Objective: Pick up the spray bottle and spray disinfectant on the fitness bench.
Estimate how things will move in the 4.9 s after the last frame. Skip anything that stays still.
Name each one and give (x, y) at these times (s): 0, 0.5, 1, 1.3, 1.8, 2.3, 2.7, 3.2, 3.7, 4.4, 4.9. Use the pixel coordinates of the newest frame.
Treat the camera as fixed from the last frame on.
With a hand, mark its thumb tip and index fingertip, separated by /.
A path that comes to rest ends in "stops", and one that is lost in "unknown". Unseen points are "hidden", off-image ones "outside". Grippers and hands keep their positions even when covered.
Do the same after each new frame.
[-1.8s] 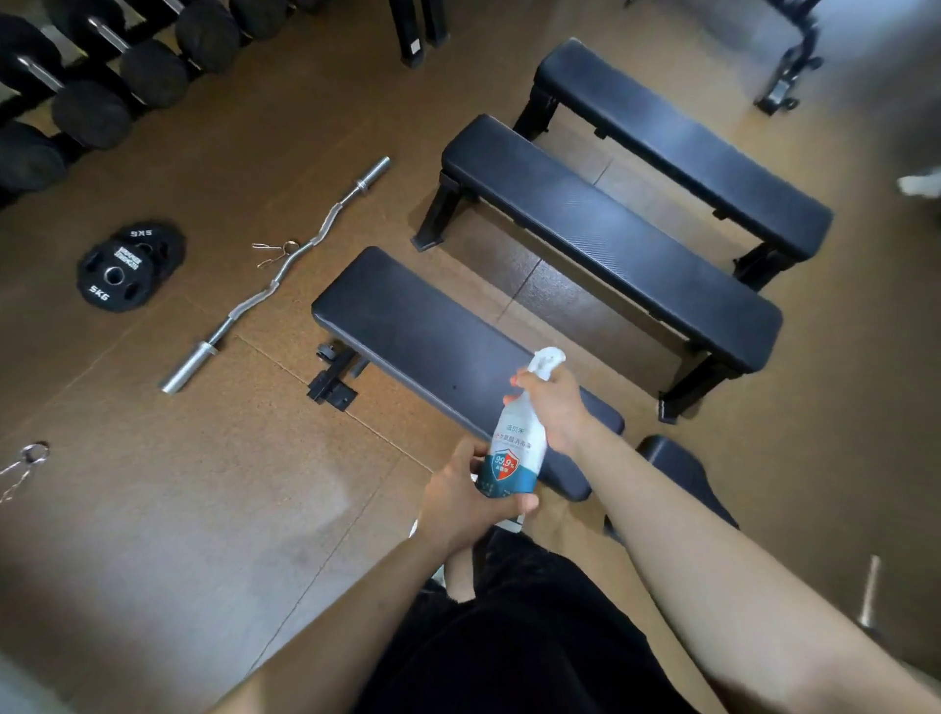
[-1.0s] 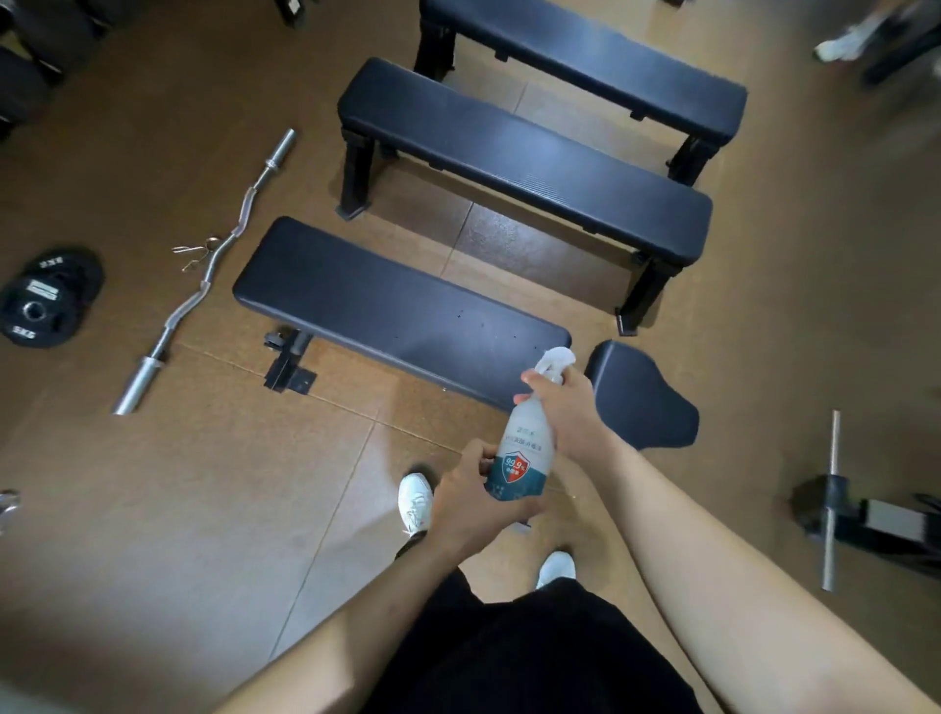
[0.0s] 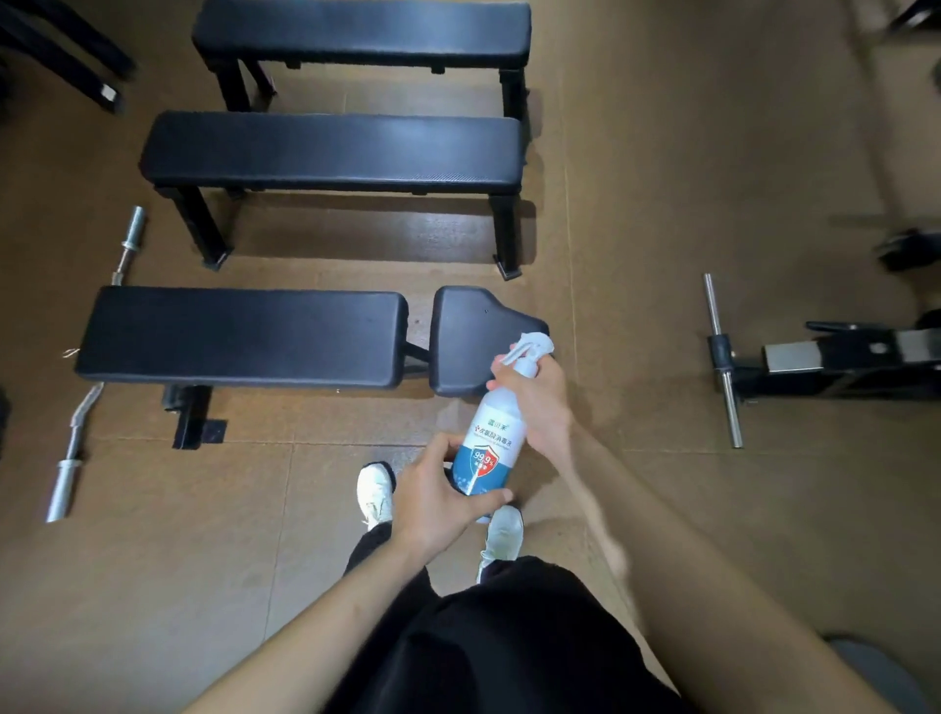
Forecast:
white disinfectant spray bottle: (496, 427) (501, 406) (472, 390) (493, 390) (585, 384) (592, 373) (557, 348) (520, 322) (451, 301) (608, 80) (585, 19)
left hand: (514, 496)/(471, 455) (514, 478)/(478, 439) (488, 453)/(455, 418) (514, 452)/(477, 418) (625, 431)/(576, 416) (630, 419)/(590, 408) (598, 384)/(556, 378) (574, 341)/(529, 355) (506, 298)/(467, 330) (662, 74)/(609, 111) (630, 16)/(592, 46)
right hand: (494, 368)/(502, 362) (499, 350)/(517, 345) (469, 336)/(480, 336) (495, 331)/(501, 344) (560, 338)/(568, 332) (558, 332)/(566, 325) (523, 312)/(524, 307) (477, 300)/(471, 293) (401, 291)/(398, 290) (567, 59)/(561, 67) (546, 7)/(544, 17)

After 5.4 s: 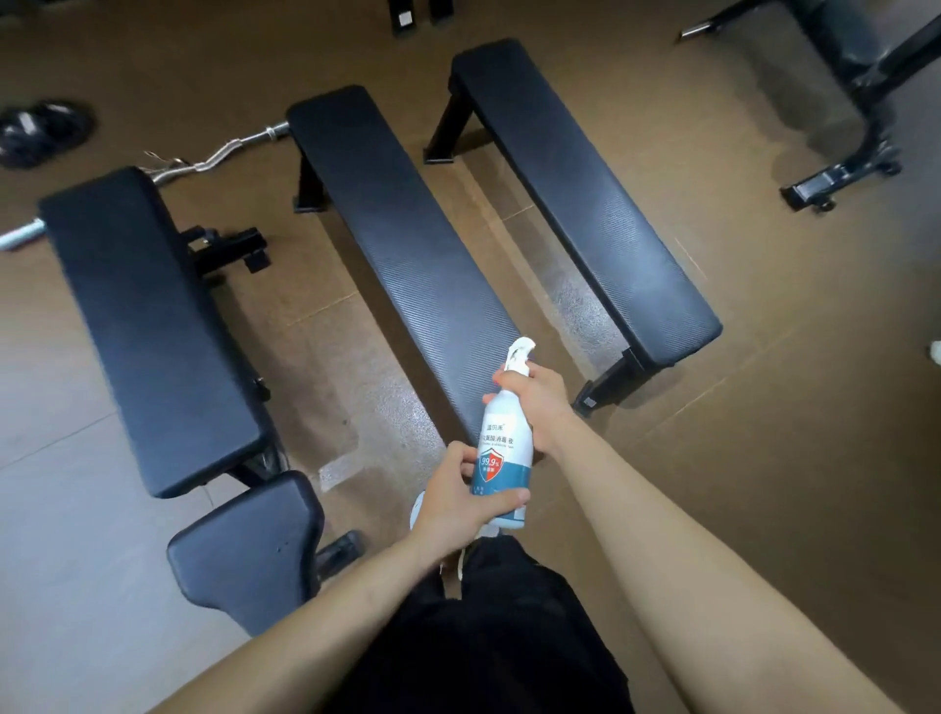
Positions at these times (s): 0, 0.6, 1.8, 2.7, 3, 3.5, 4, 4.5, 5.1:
white disinfectant spray bottle: (506, 434) (506, 368) (315, 156) (279, 35) (275, 35) (278, 87) (333, 163) (416, 266) (461, 327)
left hand: (531, 493)/(487, 465) (537, 410)/(493, 394) (320, 177)/(301, 180) (284, 48)/(264, 57) (278, 37)/(261, 54) (268, 91)/(259, 106) (330, 185)/(314, 181) (424, 301)/(396, 286) (459, 378)/(438, 353)
right hand: (493, 381)/(498, 379) (481, 322)/(484, 322) (302, 117)/(313, 127) outside/(277, 12) (265, 7)/(278, 22) (278, 57)/(294, 68) (329, 130)/(340, 132) (410, 222)/(417, 225) (459, 280)/(467, 283)

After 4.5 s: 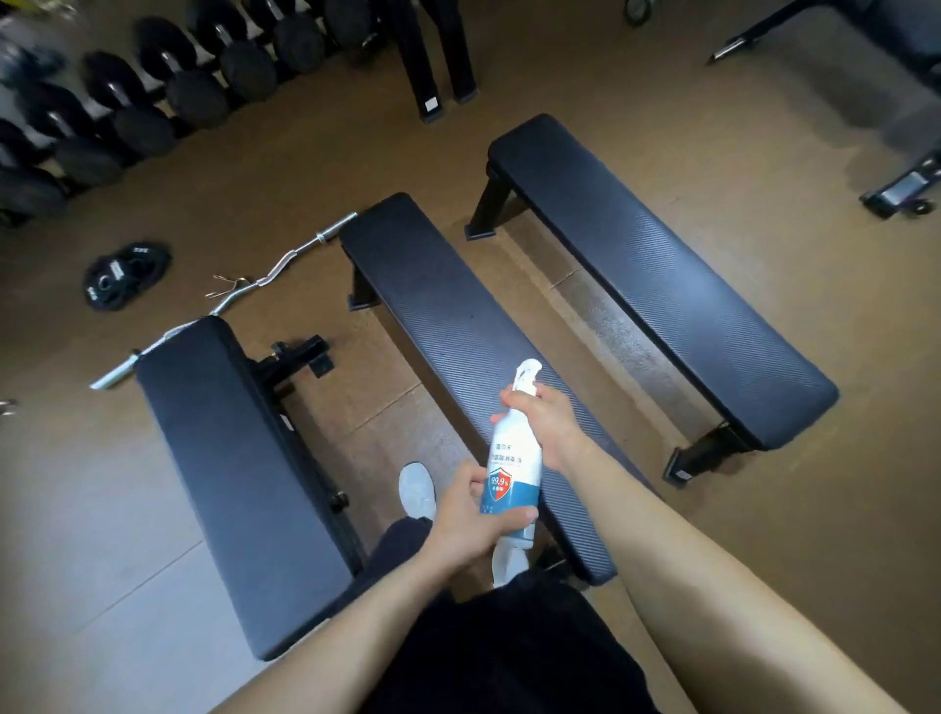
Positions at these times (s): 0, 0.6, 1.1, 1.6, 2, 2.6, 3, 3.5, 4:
white disinfectant spray bottle: (515, 452) (574, 518) (577, 524) (699, 601) (712, 645) (705, 684) (700, 704) outside (887, 703)
left hand: (534, 507)/(496, 479) (587, 596)/(552, 549) (591, 599)/(564, 558) (703, 529)/(666, 520) (693, 568)/(663, 567) (687, 616)/(653, 617) (673, 637)/(647, 634) (698, 665)/(667, 654) (857, 635)/(810, 620)
right hand: (499, 397)/(505, 396) (562, 458)/(569, 454) (566, 543)/(572, 511) (692, 640)/(682, 560) (718, 693)/(698, 599) outside/(727, 681) outside/(726, 704) outside outside/(894, 689)

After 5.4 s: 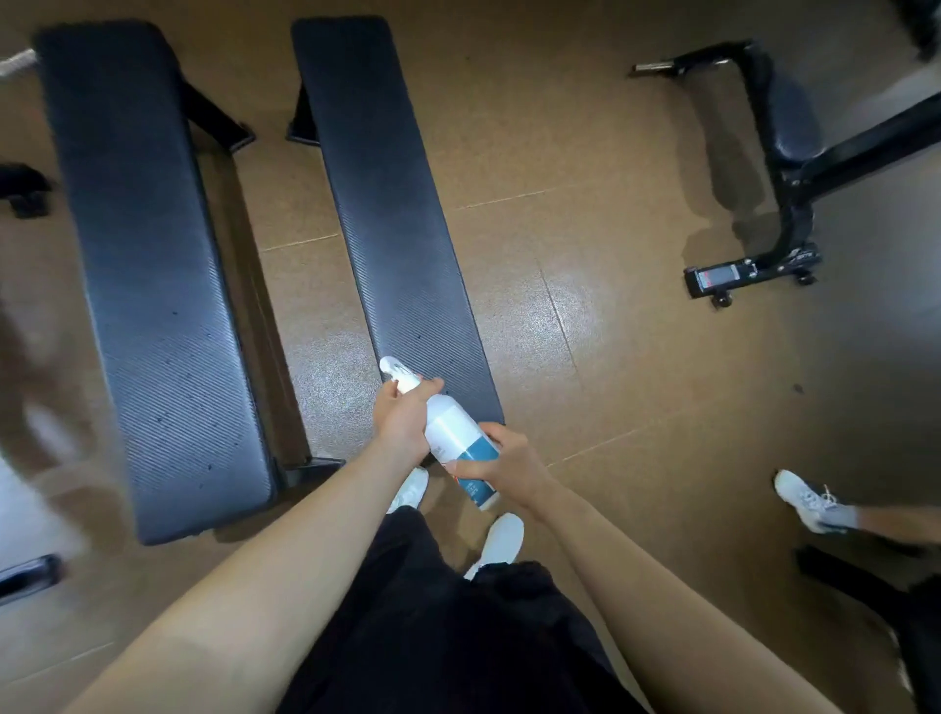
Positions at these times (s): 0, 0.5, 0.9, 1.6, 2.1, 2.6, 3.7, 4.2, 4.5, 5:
white disinfectant spray bottle: (450, 430) (503, 362) (569, 320) (524, 184) (468, 67) outside outside outside outside (462, 60)
left hand: (446, 383)/(423, 381) (477, 326)/(460, 329) (537, 283)/(507, 297) (492, 154)/(481, 155) (434, 40)/(423, 42) outside outside outside outside (428, 43)/(419, 48)
right hand: (446, 470)/(467, 444) (520, 391)/(513, 359) (607, 348)/(583, 318) (548, 205)/(534, 188) (489, 84)/(480, 64) outside outside outside outside (484, 68)/(471, 61)

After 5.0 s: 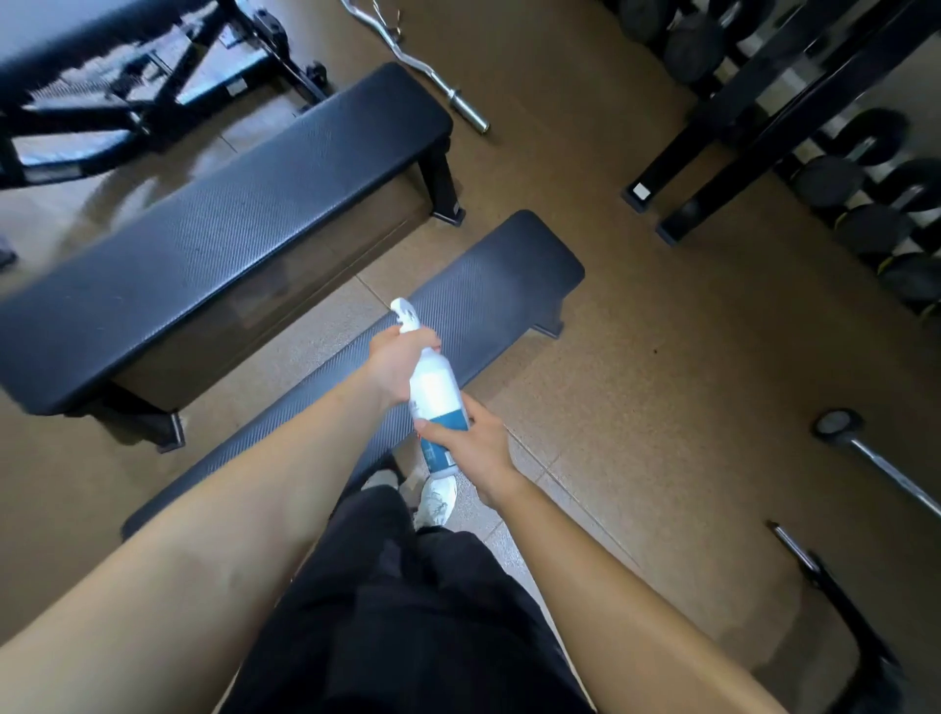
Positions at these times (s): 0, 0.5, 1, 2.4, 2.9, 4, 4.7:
white disinfectant spray bottle: (434, 390) (337, 448) (280, 530) outside outside outside outside
left hand: (438, 347)/(427, 341) (358, 397)/(343, 389) (305, 478)/(295, 465) (31, 676)/(21, 659) outside outside outside
right hand: (417, 422)/(437, 400) (307, 486)/(340, 459) (236, 583)/(279, 550) outside outside outside outside

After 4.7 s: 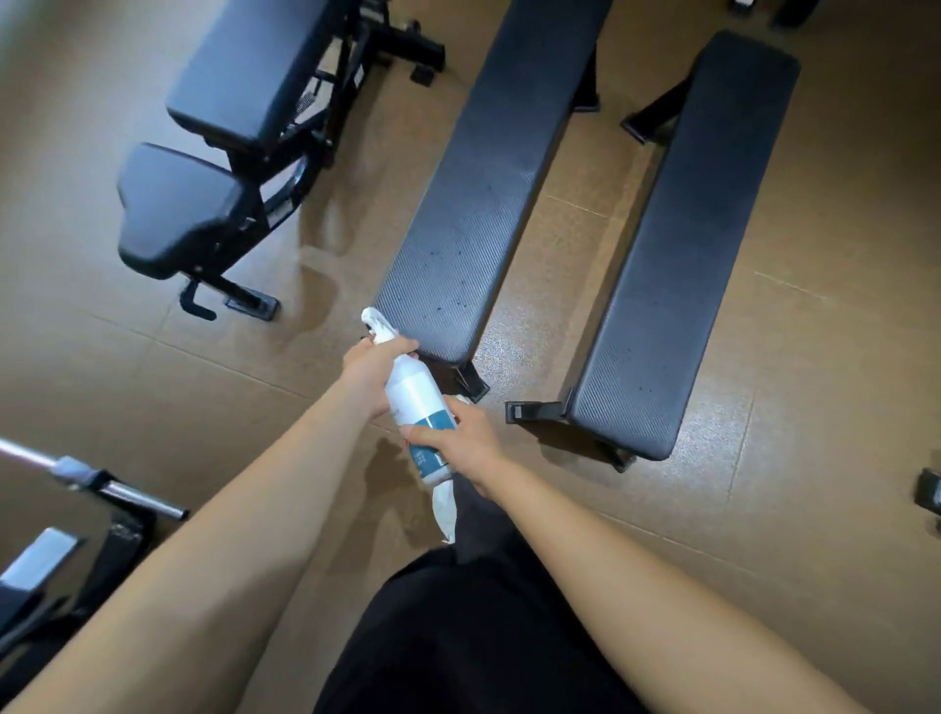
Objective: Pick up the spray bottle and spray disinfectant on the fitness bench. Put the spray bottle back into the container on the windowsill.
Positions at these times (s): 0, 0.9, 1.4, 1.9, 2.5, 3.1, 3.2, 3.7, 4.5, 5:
white disinfectant spray bottle: (413, 396) (255, 154) (22, 61) outside outside outside outside outside outside outside
left hand: (414, 346)/(407, 342) (256, 102)/(240, 97) (13, 12)/(21, 26) outside outside outside outside outside outside outside
right hand: (402, 434)/(421, 411) (239, 182)/(265, 164) outside/(19, 59) outside outside outside outside outside outside outside

